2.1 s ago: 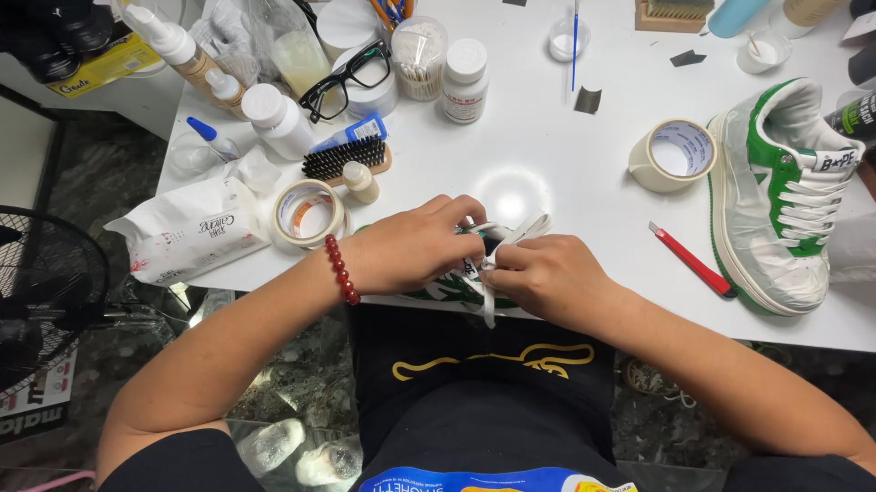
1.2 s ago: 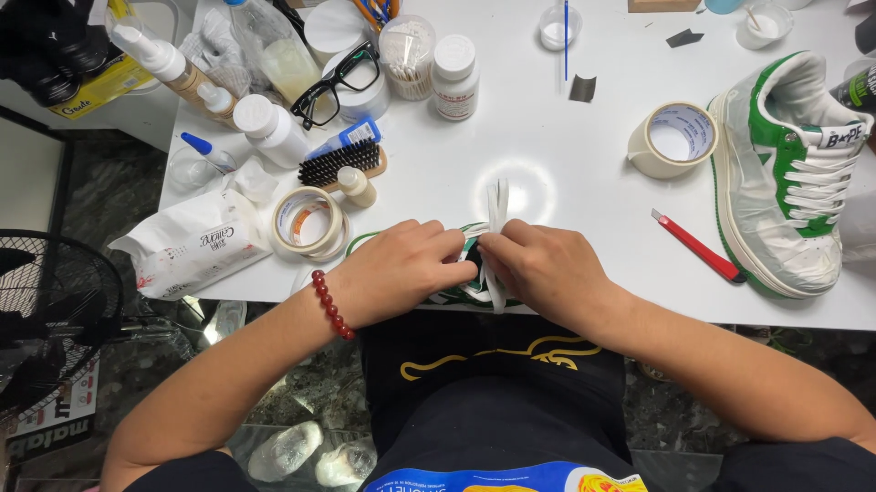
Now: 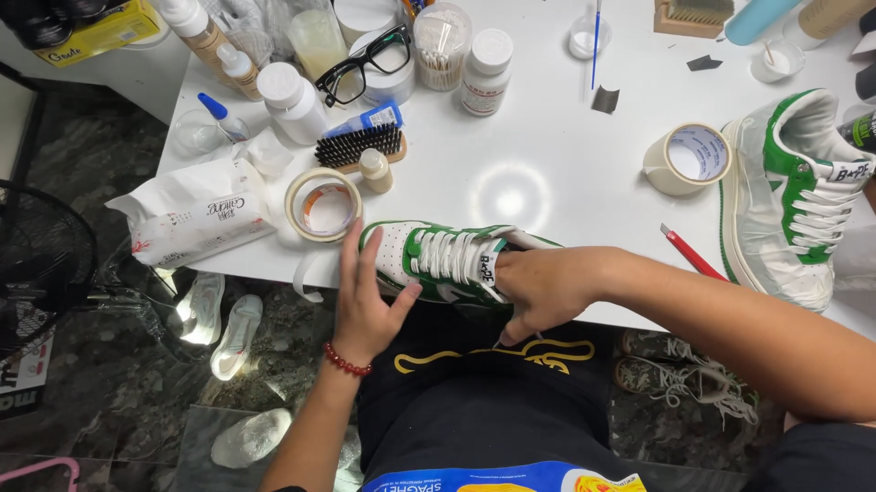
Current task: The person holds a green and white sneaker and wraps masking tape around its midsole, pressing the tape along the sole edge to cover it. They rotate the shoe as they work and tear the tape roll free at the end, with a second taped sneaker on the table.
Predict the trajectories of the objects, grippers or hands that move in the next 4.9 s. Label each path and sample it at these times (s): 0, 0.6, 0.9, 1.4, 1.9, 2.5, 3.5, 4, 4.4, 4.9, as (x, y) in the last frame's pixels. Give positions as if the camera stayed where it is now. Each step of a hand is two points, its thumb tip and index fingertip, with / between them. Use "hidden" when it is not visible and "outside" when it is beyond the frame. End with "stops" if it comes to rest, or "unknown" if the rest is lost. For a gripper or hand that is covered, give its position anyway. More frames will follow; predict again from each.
green and white sneaker: (454, 264) (430, 266) (441, 263) (426, 275) (449, 288) (437, 334) (419, 336) (437, 352) stops
left hand: (420, 283)/(377, 230) (355, 299)/(407, 198) (356, 260)/(405, 211) (355, 300)/(402, 224) (362, 233)/(422, 214) (388, 409)/(362, 252) (400, 422)/(330, 276) (443, 437)/(351, 335) (430, 434)/(361, 303) (423, 418)/(363, 286)
right hand: (512, 338)/(530, 310) (543, 366)/(508, 325) (543, 312)/(535, 305) (542, 365)/(515, 354) (540, 360)/(515, 338) (537, 395)/(475, 340) (517, 359)/(500, 315) (526, 335)/(508, 319) (520, 330)/(500, 324) (528, 331)/(512, 322)

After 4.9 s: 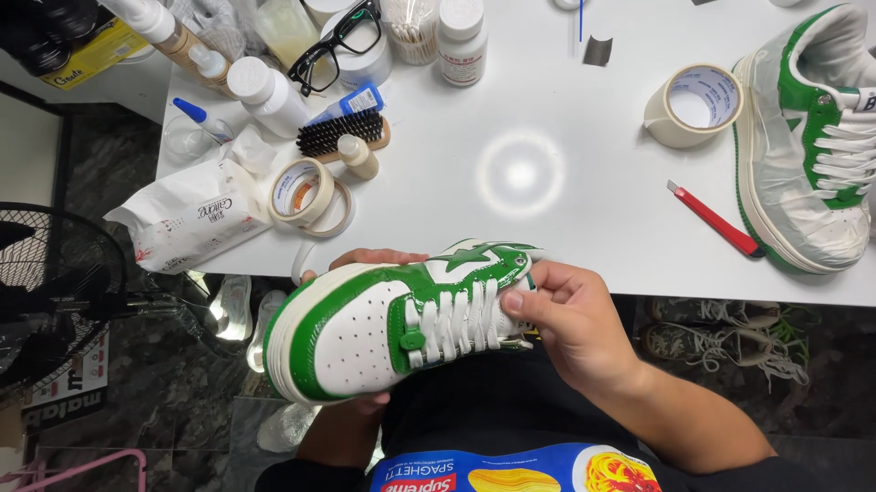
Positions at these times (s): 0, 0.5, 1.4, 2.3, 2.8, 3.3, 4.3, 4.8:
green and white sneaker: (408, 321) (404, 267) (520, 228) (538, 222) (498, 231) (528, 220) (533, 215) (534, 229)
left hand: (390, 392)/(322, 266) (336, 328)/(362, 208) (413, 197)/(463, 168) (422, 219)/(422, 181) (417, 245)/(372, 187) (451, 188)/(418, 148) (524, 132)/(533, 114) (531, 137)/(532, 117)
right hand: (513, 298)/(497, 291) (599, 278)/(574, 255) (561, 321)/(597, 254) (642, 282)/(610, 251) (597, 307)/(576, 249) (633, 310)/(603, 257) (551, 296)/(513, 233) (555, 244)/(531, 191)

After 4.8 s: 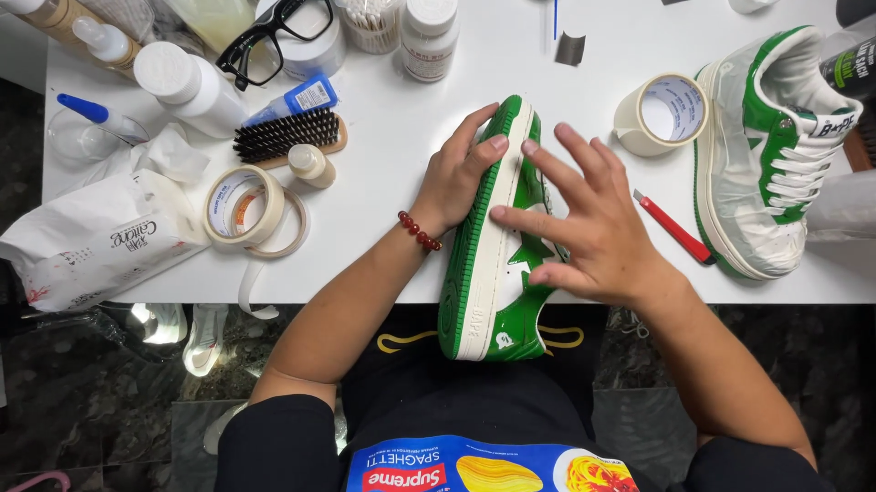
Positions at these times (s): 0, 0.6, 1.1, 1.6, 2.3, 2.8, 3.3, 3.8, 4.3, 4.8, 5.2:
green and white sneaker: (500, 239) (508, 236) (507, 224) (492, 223) (503, 245) (460, 252) (465, 254) (467, 284) (468, 284) (451, 246) (451, 246)
wide masking tape roll: (661, 115) (661, 115) (661, 115) (661, 115) (640, 152) (605, 225) (625, 265) (620, 264) (613, 258) (583, 266) (549, 391)
left hand: (497, 141)/(496, 107) (490, 140)/(492, 102) (470, 125)/(527, 140) (468, 117)/(512, 110) (470, 167)/(493, 99) (415, 276)/(378, 136) (408, 174)/(420, 118) (438, 208)/(425, 142) (434, 195)/(437, 142) (540, 286)/(574, 190) (519, 331)/(554, 317)
right hand: (528, 282)/(499, 212) (657, 260)/(636, 285) (555, 269)/(562, 216) (569, 254)/(586, 202) (649, 163)/(643, 142) (638, 238)/(638, 219) (698, 249)/(694, 232) (693, 250)/(689, 233) (675, 246)/(676, 229) (650, 256)/(647, 235) (574, 392)/(564, 364)

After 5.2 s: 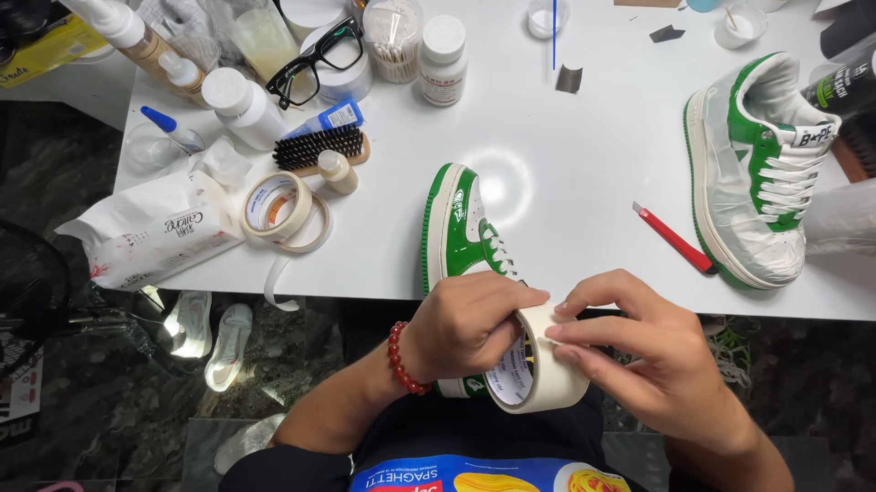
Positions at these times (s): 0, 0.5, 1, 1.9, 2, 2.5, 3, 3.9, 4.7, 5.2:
green and white sneaker: (463, 243) (463, 243) (463, 243) (468, 283) (469, 269) (456, 262) (464, 256) (461, 264) stops
wide masking tape roll: (537, 359) (507, 320) (493, 335) outside outside (480, 398) (484, 356) (478, 358) (477, 360) (486, 364)
left hand: (513, 313)/(541, 295) (488, 300)/(491, 283) (472, 317)/(490, 300) (430, 291)/(417, 175) (446, 315)/(421, 194) (460, 338)/(432, 259) (462, 347)/(431, 280) (470, 355)/(438, 295) (469, 358)/(442, 304) (473, 379)/(449, 325)
right hand: (560, 361)/(549, 332) (614, 289)/(621, 277) (727, 385)/(714, 375) outside (582, 465)/(586, 441) (508, 292)/(501, 284) (501, 299)/(500, 290) (498, 315)/(502, 299) (495, 318)/(499, 303) (497, 333)/(501, 285)

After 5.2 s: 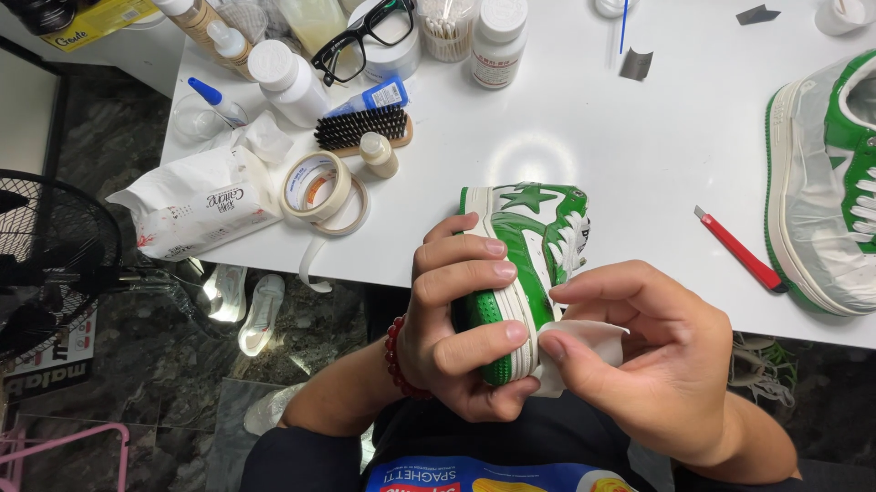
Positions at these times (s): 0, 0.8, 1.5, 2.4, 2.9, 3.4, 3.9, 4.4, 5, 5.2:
green and white sneaker: (523, 262) (525, 255) (524, 250) (523, 233) (524, 244) (530, 248) (526, 256) stops
wide masking tape roll: (550, 379) (549, 373) (540, 381) (541, 348) (545, 362) (561, 370) (550, 372) (547, 375) (538, 374) (534, 373)
left hand: (530, 390)/(515, 332) (530, 378)/(520, 322) (528, 392)/(525, 329) (537, 347)/(515, 244) (539, 351)/(511, 251) (547, 365)/(526, 268) (535, 376)/(510, 269) (534, 392)/(519, 294) (536, 394)/(527, 294) (535, 392)/(528, 295)
right hand: (555, 341)/(565, 290) (559, 352)/(555, 261) (548, 342)/(546, 245) (531, 302)/(540, 196) (547, 310)/(551, 205) (578, 315)/(590, 219) (572, 327)/(589, 232) (566, 333)/(590, 237) (546, 336)/(579, 236) (537, 347)/(573, 231)

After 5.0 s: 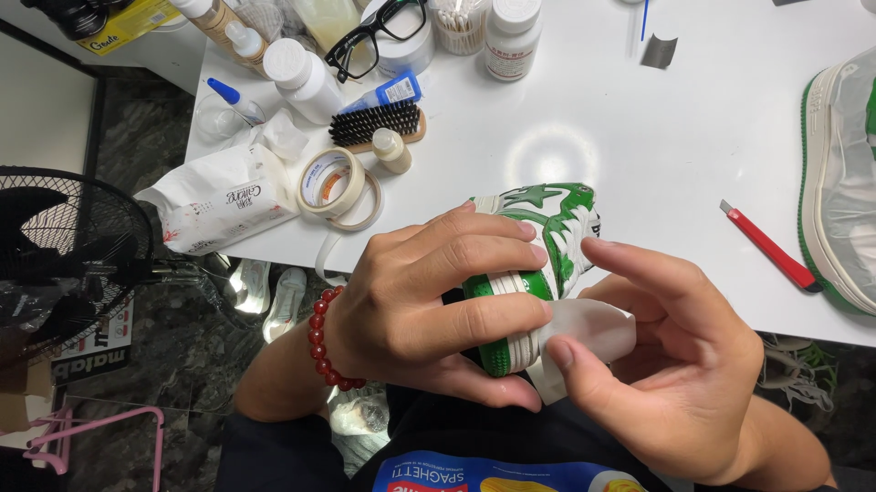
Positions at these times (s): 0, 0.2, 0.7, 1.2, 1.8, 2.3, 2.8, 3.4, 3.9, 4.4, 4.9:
left hand: (546, 406)/(537, 305) (545, 405)/(538, 306) (544, 409)/(536, 308) (541, 416)/(531, 307) (541, 417)/(523, 309) (538, 422)/(523, 311) (533, 425)/(523, 323) (528, 416)/(525, 330) (513, 418)/(527, 328) (524, 403)/(549, 337) (535, 388)/(517, 296)
right hand: (559, 345)/(595, 242) (550, 357)/(588, 238) (557, 356)/(580, 254) (565, 355)/(581, 261) (581, 356)/(598, 272) (575, 360)/(597, 274) (569, 362)/(591, 276) (558, 365)/(573, 280) (552, 369)/(561, 262) (553, 359)/(563, 250) (550, 344)/(563, 230)

